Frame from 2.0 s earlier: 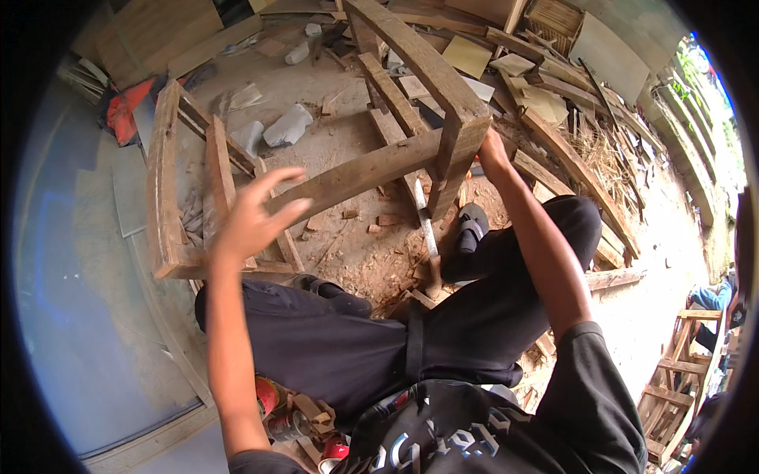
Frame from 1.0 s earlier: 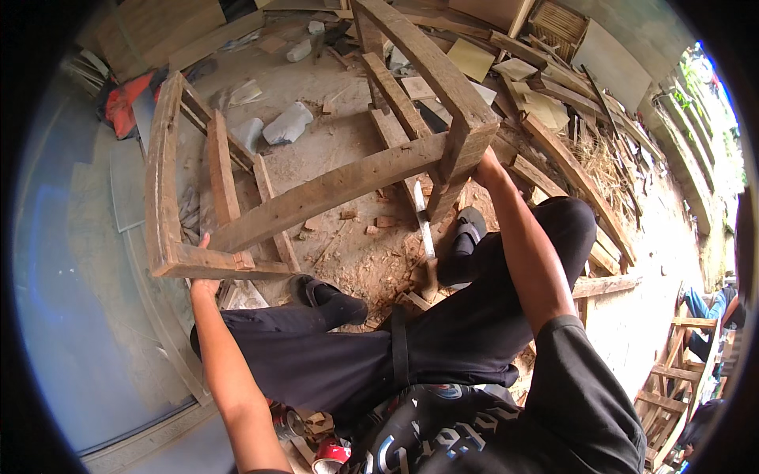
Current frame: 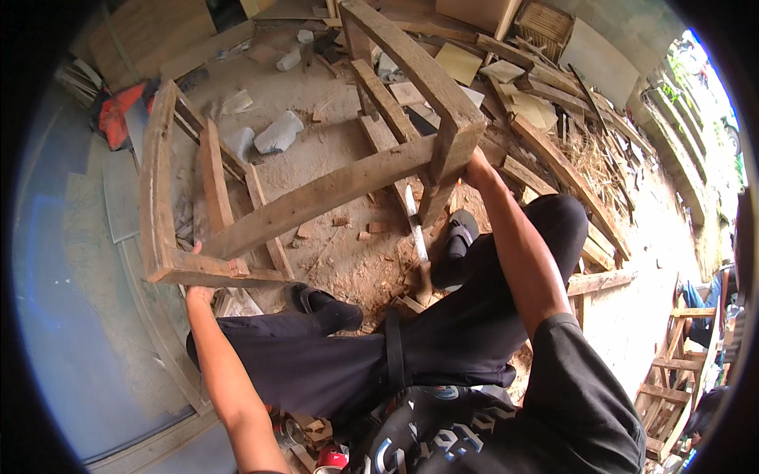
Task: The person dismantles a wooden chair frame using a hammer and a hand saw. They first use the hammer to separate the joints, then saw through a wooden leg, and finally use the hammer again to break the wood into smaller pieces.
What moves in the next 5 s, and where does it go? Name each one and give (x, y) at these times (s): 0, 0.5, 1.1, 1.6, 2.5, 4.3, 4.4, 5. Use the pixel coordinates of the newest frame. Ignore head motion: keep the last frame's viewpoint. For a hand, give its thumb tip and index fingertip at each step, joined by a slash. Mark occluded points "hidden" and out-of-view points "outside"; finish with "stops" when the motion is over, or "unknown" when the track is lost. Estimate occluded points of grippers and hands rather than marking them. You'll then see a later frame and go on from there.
curved notched wooden crossbar: (318, 196) (322, 191) (317, 190) (319, 194) (315, 197) (309, 197) (312, 197) (336, 185)
left hand: (196, 241)/(213, 244) (199, 239)/(205, 243) (195, 239)/(206, 240) (200, 238)/(198, 246) (196, 245)/(200, 242) (134, 264)/(157, 240) (134, 268)/(154, 243) (293, 189)/(280, 176)
right hand: (449, 139)/(443, 137) (451, 139)/(445, 134) (449, 133)/(443, 127) (453, 138)/(448, 133) (466, 132)/(455, 129) (466, 147)/(457, 145) (468, 151)/(460, 149) (448, 192)/(453, 188)

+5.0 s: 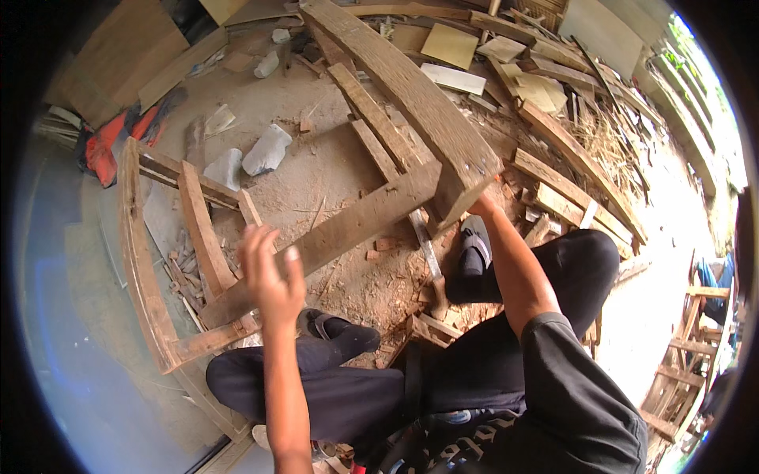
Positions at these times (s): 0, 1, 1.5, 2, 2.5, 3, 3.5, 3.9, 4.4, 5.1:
wooden chair side frame with white streak: (192, 243) (192, 243) (192, 243) (192, 243) (192, 243) (194, 242) (196, 234) (191, 240) (199, 249) (205, 232)
curved notched wooden crossbar: (326, 241) (320, 244) (310, 253) stops
claw hammer with wooden handle: hidden hidden (519, 55) (428, 198) (406, 214) (403, 216) (330, 187) (335, 182) (256, 274) (263, 267)
left hand: (280, 255)/(264, 240) (324, 233)/(308, 236) (325, 229)/(307, 231) (325, 225)/(305, 227) (319, 226)/(305, 221) (178, 346)/(182, 330) (204, 305)/(214, 295) (208, 309)/(218, 296) (216, 301)/(214, 294) (217, 300)/(222, 290)
right hand: (453, 194)/(458, 187) (498, 142)/(500, 143) (529, 90)/(515, 87) (409, 250)/(420, 237) (400, 251)/(413, 254) (393, 262)/(411, 253) (334, 222)/(346, 204) (337, 221)/(350, 206) (256, 328)/(261, 308) (272, 308)/(273, 292)

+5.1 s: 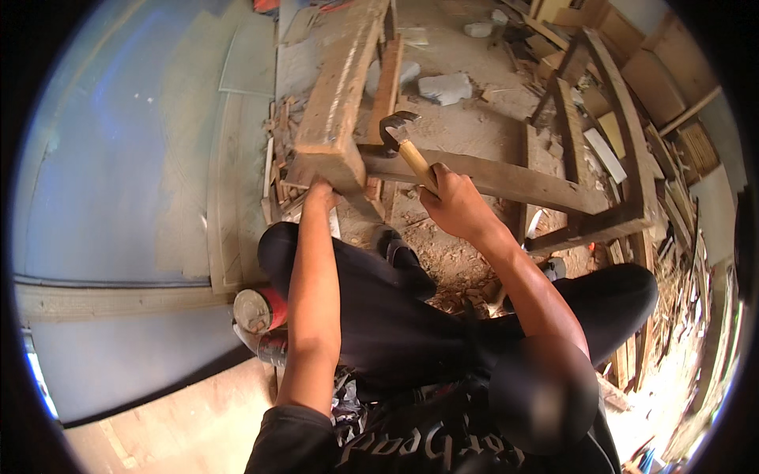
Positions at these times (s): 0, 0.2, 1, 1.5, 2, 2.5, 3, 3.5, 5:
curved notched wooden crossbar: (486, 177) (486, 177) (486, 177) (473, 180) (474, 176) (471, 177) (467, 178) (466, 179) (472, 168)
claw hammer with wooden handle: (414, 160) (453, 173) (662, 224) (628, 220) (598, 236) (588, 246) (569, 261) hidden hidden
left hand: (330, 156)/(336, 153) (304, 160)/(307, 154) (376, 176)/(358, 148) (544, 216)/(522, 174) (530, 205)/(532, 161) (485, 202)/(484, 157) (494, 198)/(493, 158) (317, 85)/(297, 69) (330, 107)/(305, 97)
right hand: (424, 192)/(434, 180) (457, 203)/(471, 199) (653, 211)/(641, 231) (614, 216)/(615, 222) (612, 224)/(586, 244) (553, 274)/(560, 261) (661, 209)/(657, 196) (481, 206)/(498, 159) (487, 190)/(503, 145)

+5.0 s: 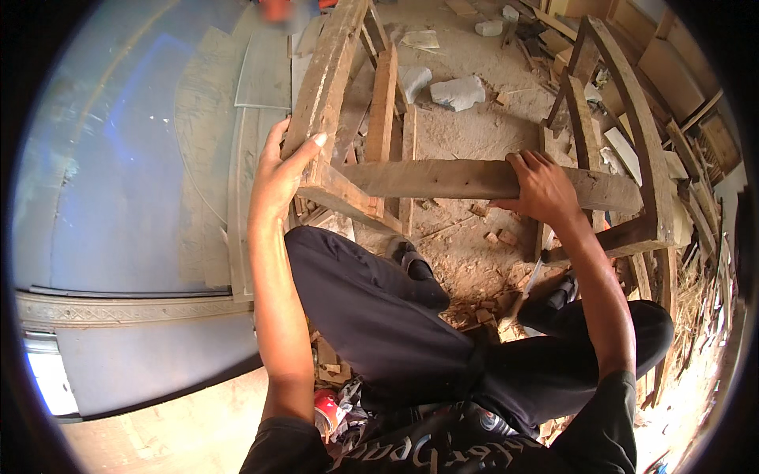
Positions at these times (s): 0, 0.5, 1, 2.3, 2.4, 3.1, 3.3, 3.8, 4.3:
wooden chair side frame with white streak: (358, 109) (378, 98) (376, 100) (360, 108) (361, 107) (363, 110) (365, 77) stops
curved notched wooden crossbar: (486, 180) (506, 168) (505, 177) (505, 53) (507, 52) (496, 44) (400, 94) (325, 116) (343, 142)
left hand: (324, 133)/(304, 120) (327, 134)/(306, 118) (343, 126)/(323, 111) (328, 141)/(314, 119) (328, 141)/(313, 119) (338, 135)/(324, 99) (292, 134)/(326, 108) (324, 107)/(327, 116) (318, 110)/(317, 118)
right hand: (499, 205)/(516, 157) (497, 199)/(519, 157) (508, 203)/(526, 156) (550, 137)/(576, 115) (551, 136)/(579, 113) (511, 127)/(529, 96) (428, 171)/(460, 138) (374, 200)/(418, 155) (637, 110)/(672, 83)

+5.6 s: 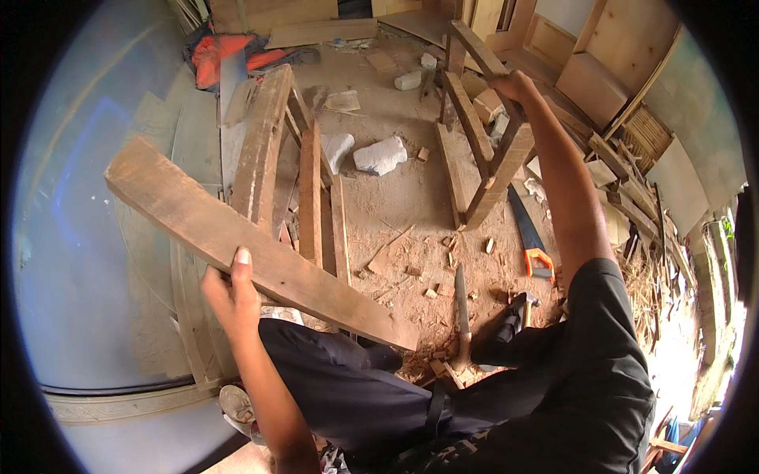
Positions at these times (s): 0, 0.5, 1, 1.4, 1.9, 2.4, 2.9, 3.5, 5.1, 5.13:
wooden chair side frame with white streak: (294, 184) (294, 184) (296, 192) (389, 203) (448, 138) (441, 129) (430, 132) (432, 137) (448, 147) (448, 147)
wooden chair side frame: (479, 124) (480, 144) stops
curved notched wooden crossbar: (261, 255) (253, 257) (245, 322) (246, 353) (287, 262) (297, 240) (302, 242) (315, 246) (408, 269) (409, 269)
left hand: (243, 250)/(242, 248) (239, 253)/(237, 246) (263, 339)/(227, 270) (208, 369)/(214, 295) (273, 267)/(276, 240) (286, 249)/(292, 230) (310, 254)/(296, 229) (322, 261)/(304, 237) (429, 281)/(488, 241) (430, 281)/(488, 241)
right hand: (489, 85)/(508, 82) (306, 164)/(320, 172) (269, 162)/(278, 169) (375, 91)/(373, 100) (428, 64)/(421, 73) (411, 62)/(429, 66) (408, 92)/(449, 60) (400, 116)/(456, 82) (548, 255)/(529, 252) (549, 256)/(529, 252)

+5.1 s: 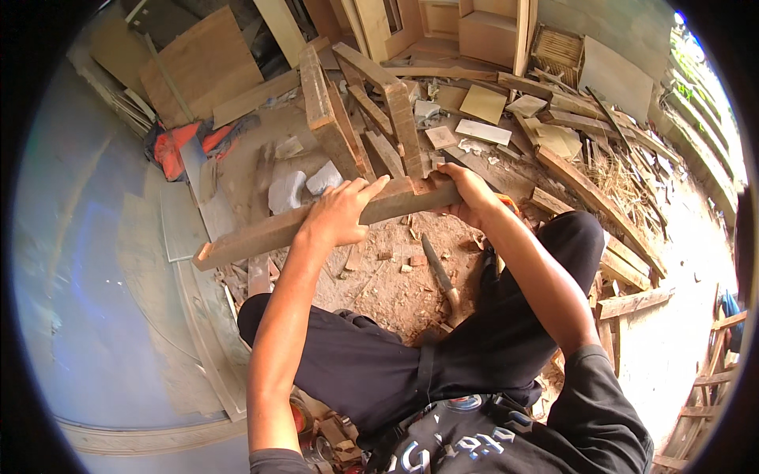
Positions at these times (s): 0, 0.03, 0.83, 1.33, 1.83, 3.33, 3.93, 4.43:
curved notched wooden crossbar: (332, 219) (333, 218) (382, 216) (422, 229) (430, 223) (435, 225) (446, 206) (444, 210)
short wooden block: hidden hidden hidden (547, 256) (547, 256) (536, 251) (524, 229) (490, 253)
left hand: (357, 226)/(384, 175) (357, 225)/(385, 174) (400, 229)/(418, 188) (428, 241)/(443, 210) (432, 235)/(440, 207) (449, 238)/(444, 214) (455, 218)/(449, 191) (455, 221)/(450, 196)
right hand: (442, 161)/(430, 170) (443, 162)/(431, 170) (537, 184)/(539, 194) (509, 217)/(510, 202) (506, 244)/(521, 232) (526, 266)/(548, 251) (522, 252)/(534, 231) (462, 271)/(472, 258)

